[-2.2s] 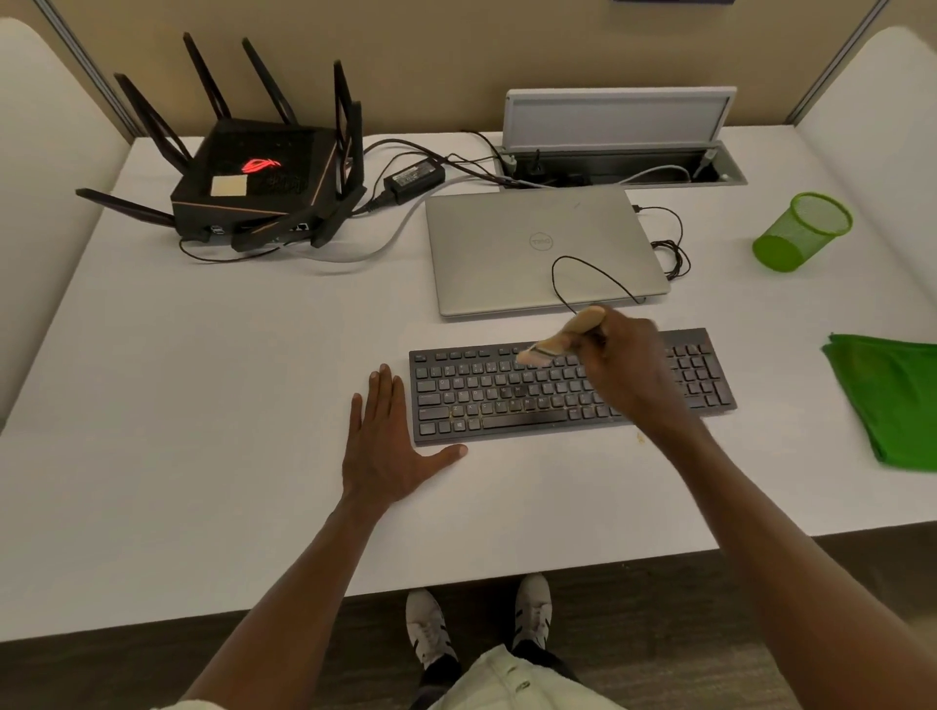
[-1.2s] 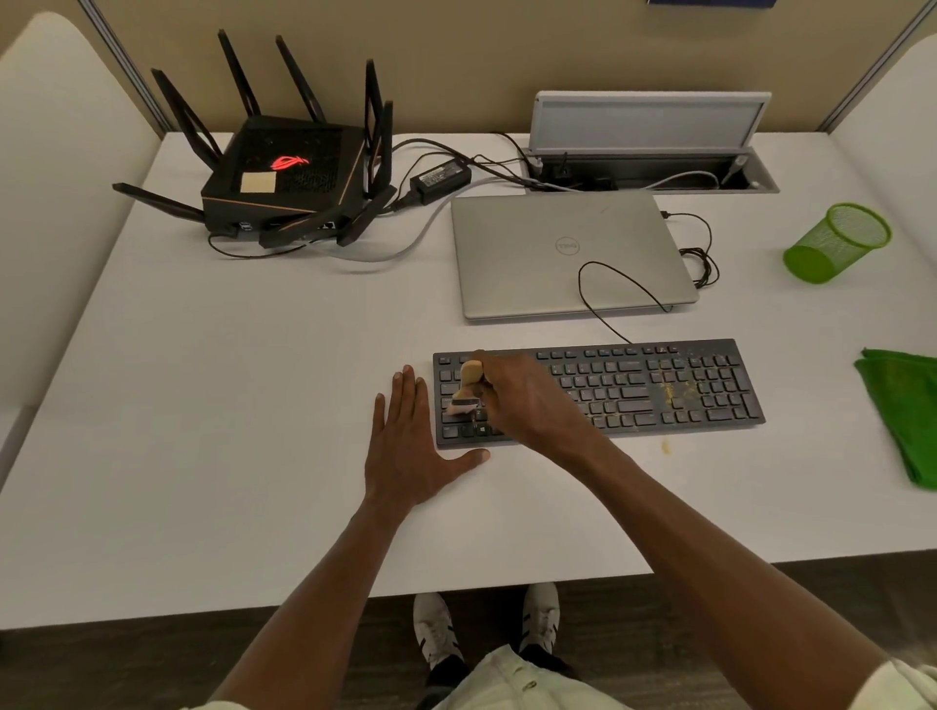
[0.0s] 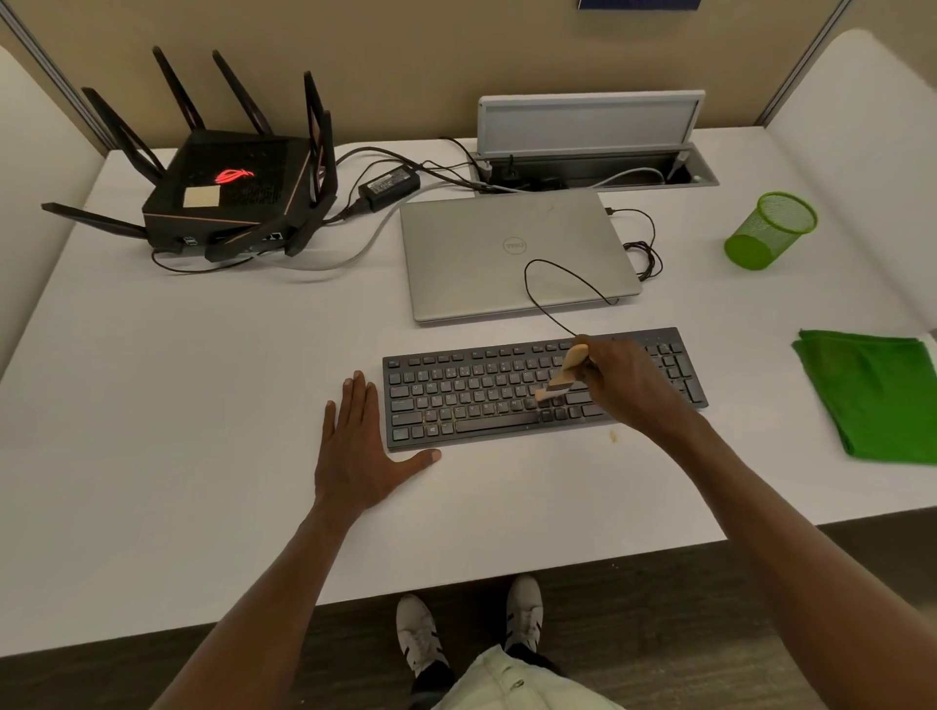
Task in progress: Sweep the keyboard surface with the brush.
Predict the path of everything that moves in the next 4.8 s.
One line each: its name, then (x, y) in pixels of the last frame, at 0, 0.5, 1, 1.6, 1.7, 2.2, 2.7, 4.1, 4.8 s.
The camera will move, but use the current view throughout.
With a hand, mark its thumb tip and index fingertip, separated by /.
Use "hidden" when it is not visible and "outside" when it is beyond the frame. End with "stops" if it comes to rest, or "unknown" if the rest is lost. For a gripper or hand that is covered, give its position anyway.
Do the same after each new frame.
small wooden-handled paintbrush: (564, 375) (615, 367) (576, 352) (422, 384) (427, 390) (432, 400) (431, 393) (423, 402) (408, 405)
left hand: (437, 450)/(367, 382) (437, 449)/(367, 381) (437, 450)/(366, 382) (434, 447)/(367, 381) (434, 448)/(367, 381) (432, 447)/(368, 381) (434, 449)/(369, 381) (418, 478)/(355, 392) (417, 476)/(354, 392)
right hand: (578, 366)/(571, 368) (633, 362)/(625, 365) (587, 348)/(583, 351) (423, 377)/(426, 378) (427, 383)/(431, 391) (438, 388)/(442, 404) (438, 377)/(441, 396) (426, 389)/(431, 407) (410, 400)/(410, 400)

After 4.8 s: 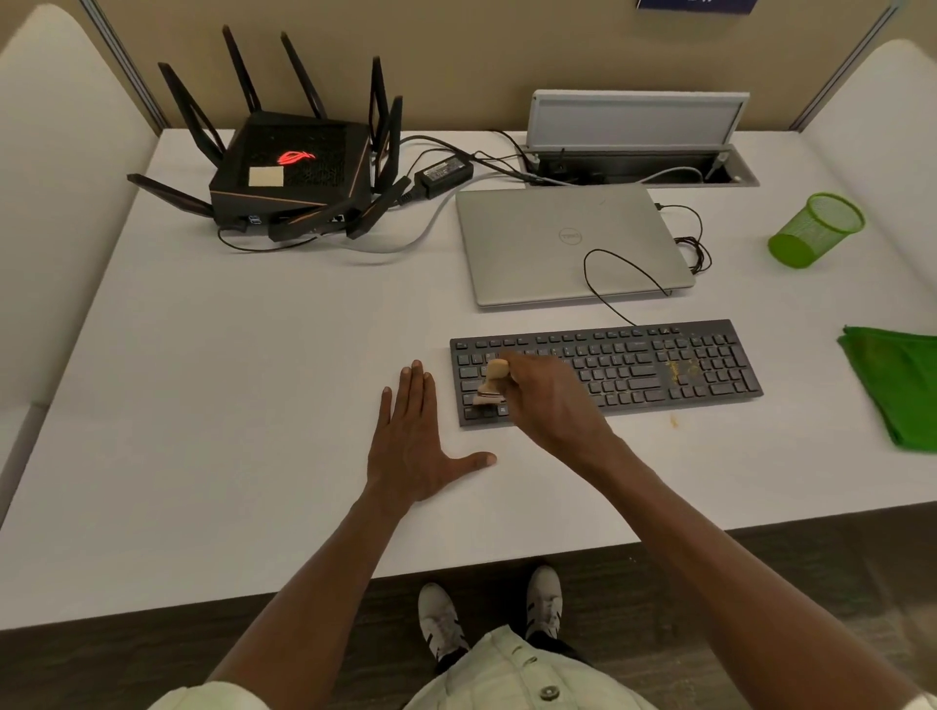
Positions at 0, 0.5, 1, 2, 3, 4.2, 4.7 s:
small wooden-handled paintbrush: (493, 382) (485, 385) (488, 413) (461, 390) (495, 397) (527, 391) (520, 396)
right hand: (496, 377)/(496, 377) (494, 385)/(491, 386) (492, 409)/(485, 415) (473, 382)/(466, 390) (503, 385)/(512, 408) (537, 384)/(538, 399) (534, 393)/(525, 396)

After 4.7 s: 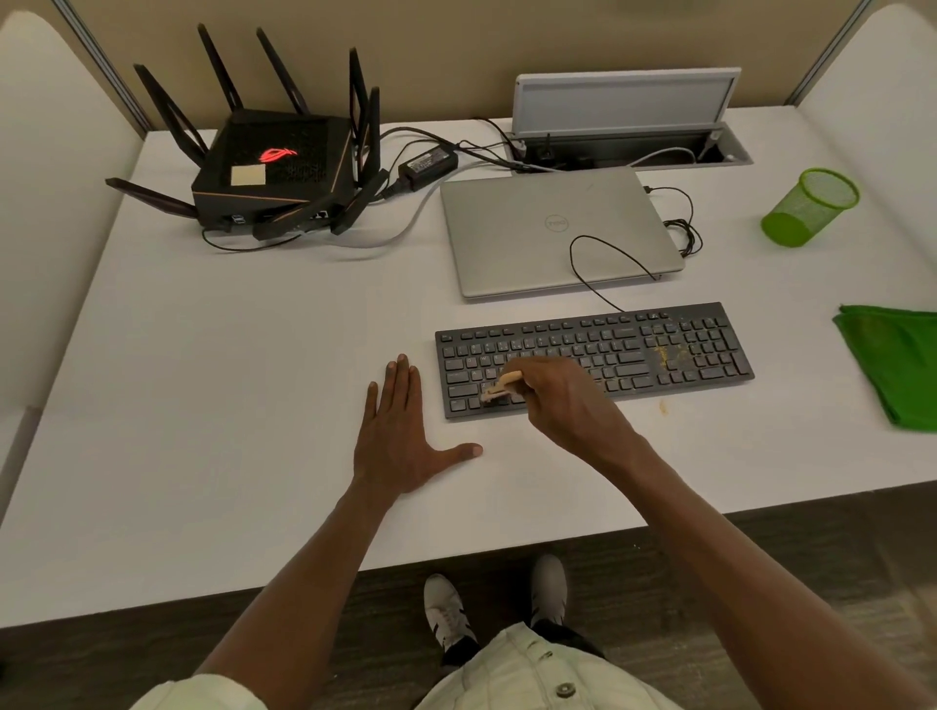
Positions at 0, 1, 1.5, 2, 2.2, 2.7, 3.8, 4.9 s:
small wooden-handled paintbrush: (502, 386) (517, 372) (500, 368) (512, 363) (538, 366) (529, 358) (505, 387) (545, 360)
right hand: (516, 383)/(507, 387) (521, 359)/(529, 383) (507, 354)/(511, 386) (520, 348)/(522, 375) (548, 352)/(551, 381) (534, 344)/(538, 368) (515, 386)/(509, 388) (556, 345)/(555, 363)

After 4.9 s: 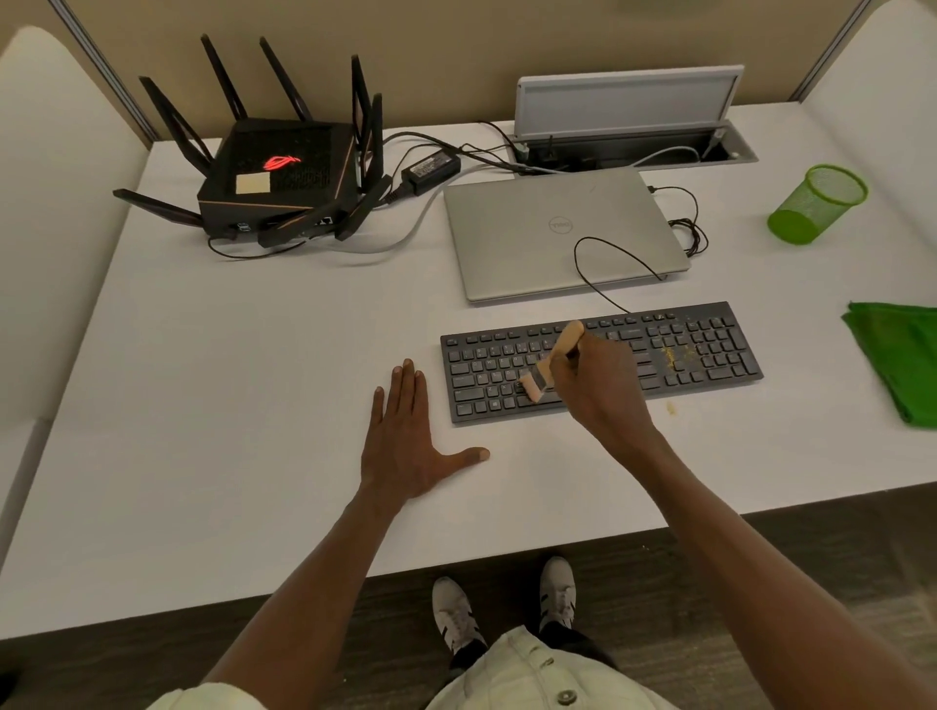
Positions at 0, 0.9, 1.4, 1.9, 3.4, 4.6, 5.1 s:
small wooden-handled paintbrush: (550, 363) (576, 370) (586, 375) (542, 363) (547, 390) (597, 388) (567, 357)
right hand: (561, 348)/(561, 366) (587, 348)/(588, 378) (599, 359)/(598, 389) (553, 352)/(553, 373) (558, 385)/(555, 395) (610, 386)/(604, 390) (580, 343)/(577, 371)

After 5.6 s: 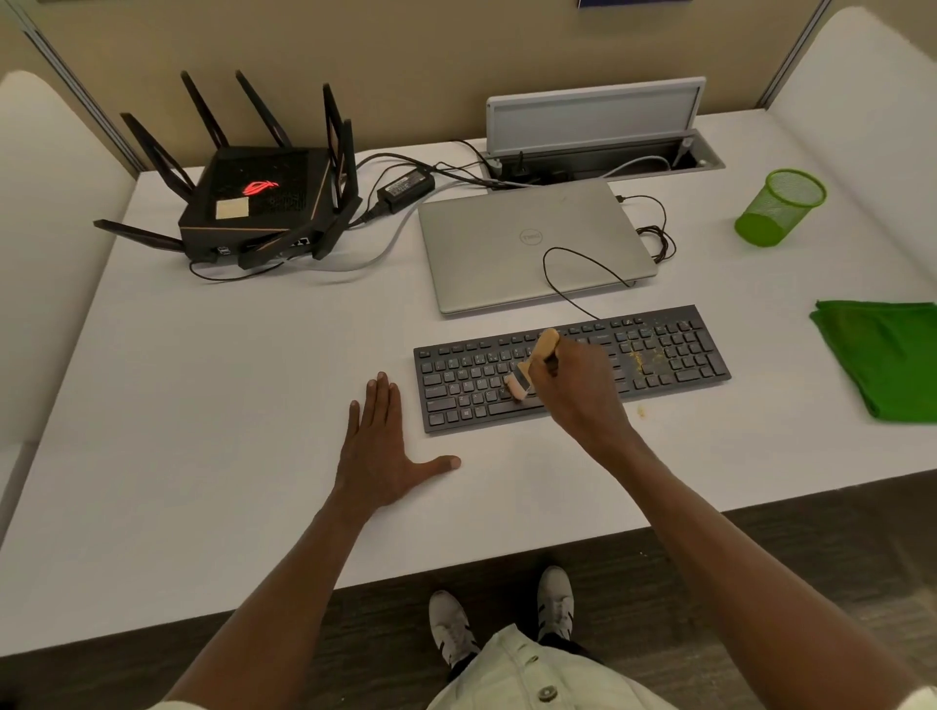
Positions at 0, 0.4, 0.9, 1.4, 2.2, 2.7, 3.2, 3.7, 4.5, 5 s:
small wooden-handled paintbrush: (531, 366) (547, 363) (540, 360) (547, 372) (555, 348) (560, 364) (573, 356) (547, 356) (607, 371) (624, 378)
left hand: (458, 457)/(388, 382) (476, 459)/(404, 387) stops
right hand: (541, 347)/(542, 377) (561, 339)/(563, 378) (550, 342)/(550, 372) (558, 358)/(557, 370) (568, 331)/(566, 350) (570, 347)/(573, 368) (586, 339)/(587, 364) (556, 340)/(559, 360) (618, 360)/(620, 387) (637, 374)/(635, 386)

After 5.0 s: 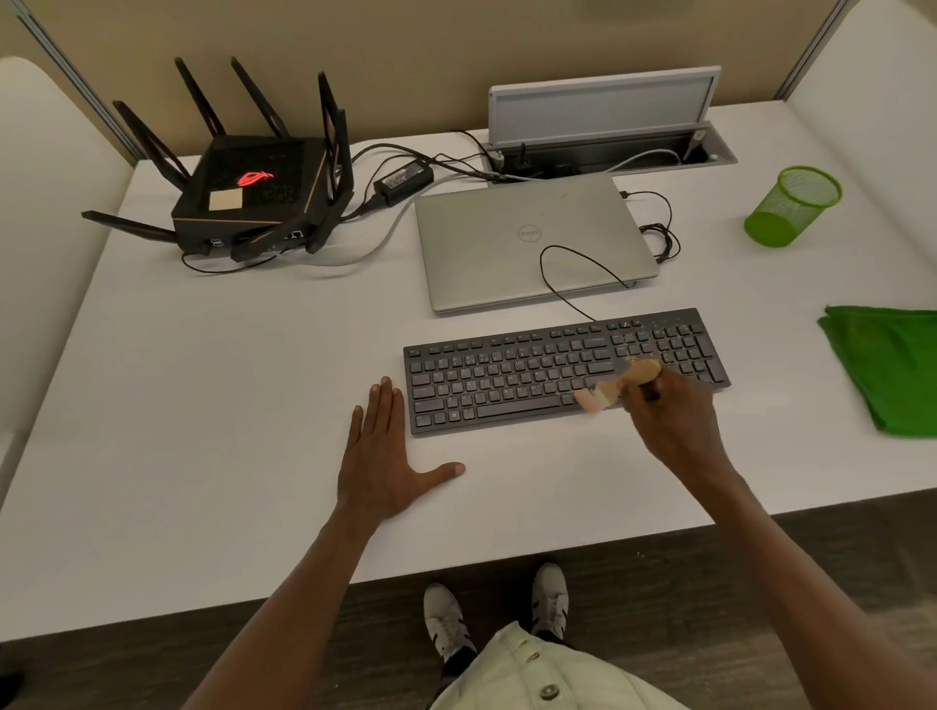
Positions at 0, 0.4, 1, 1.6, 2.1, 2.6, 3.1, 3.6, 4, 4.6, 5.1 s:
small wooden-handled paintbrush: (615, 385) (608, 384) (582, 358) (585, 378) (581, 367) (575, 371) (576, 367) (594, 342) (589, 347) (595, 378) (594, 370)
right hand: (629, 381)/(626, 394) (620, 376)/(616, 394) (599, 337)/(598, 373) (600, 355)/(603, 391) (594, 346)/(599, 386) (585, 364)/(578, 369) (590, 356)/(580, 359) (613, 325)/(611, 344) (604, 327)/(607, 349) (606, 354)/(609, 385) (604, 354)/(606, 390)

